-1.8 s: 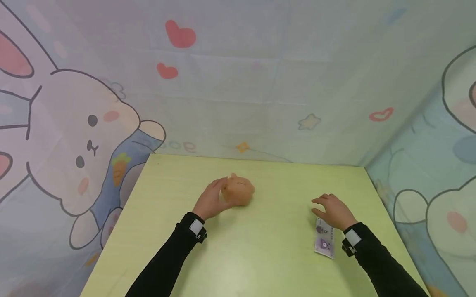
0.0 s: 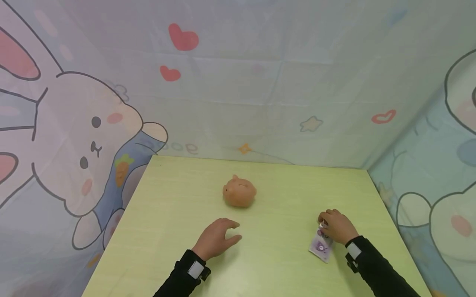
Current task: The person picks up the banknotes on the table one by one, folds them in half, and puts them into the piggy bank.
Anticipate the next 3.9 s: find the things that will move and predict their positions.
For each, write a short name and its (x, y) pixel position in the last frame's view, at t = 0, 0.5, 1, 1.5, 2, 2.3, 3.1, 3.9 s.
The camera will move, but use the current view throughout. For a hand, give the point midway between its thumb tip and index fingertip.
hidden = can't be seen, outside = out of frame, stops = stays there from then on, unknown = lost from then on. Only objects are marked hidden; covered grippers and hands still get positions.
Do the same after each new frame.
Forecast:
purple and white banknote: (322, 243) (309, 231) (279, 204) (262, 207) (261, 206) (262, 208) (263, 207) (257, 205)
left hand: (246, 225) (249, 223) (254, 205) (251, 200) stops
right hand: (320, 220) (313, 212) (295, 197) (283, 197) (282, 198) (285, 199) (283, 198) (267, 199)

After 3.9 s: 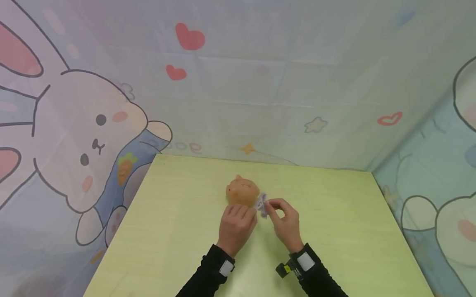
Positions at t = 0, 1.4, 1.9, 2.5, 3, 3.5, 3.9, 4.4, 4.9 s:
purple and white banknote: (262, 205) (260, 213) (261, 218) (259, 217) (260, 216) (260, 214) (259, 211) stops

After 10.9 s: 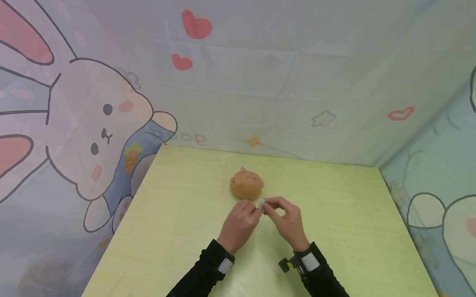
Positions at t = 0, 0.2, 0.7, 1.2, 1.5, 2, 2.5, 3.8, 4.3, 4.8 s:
purple and white banknote: (262, 205) (263, 206) (261, 207) (260, 209) (260, 209) (260, 207) (260, 206) (253, 172) (256, 176) hidden
left hand: (264, 206) (264, 206) (262, 199) (264, 200) (263, 203) (262, 207) (262, 206) (253, 173) (254, 176) unknown
right hand: (269, 199) (270, 198) (269, 199) (267, 200) (267, 200) (267, 199) (266, 201) (258, 170) (259, 176) unknown

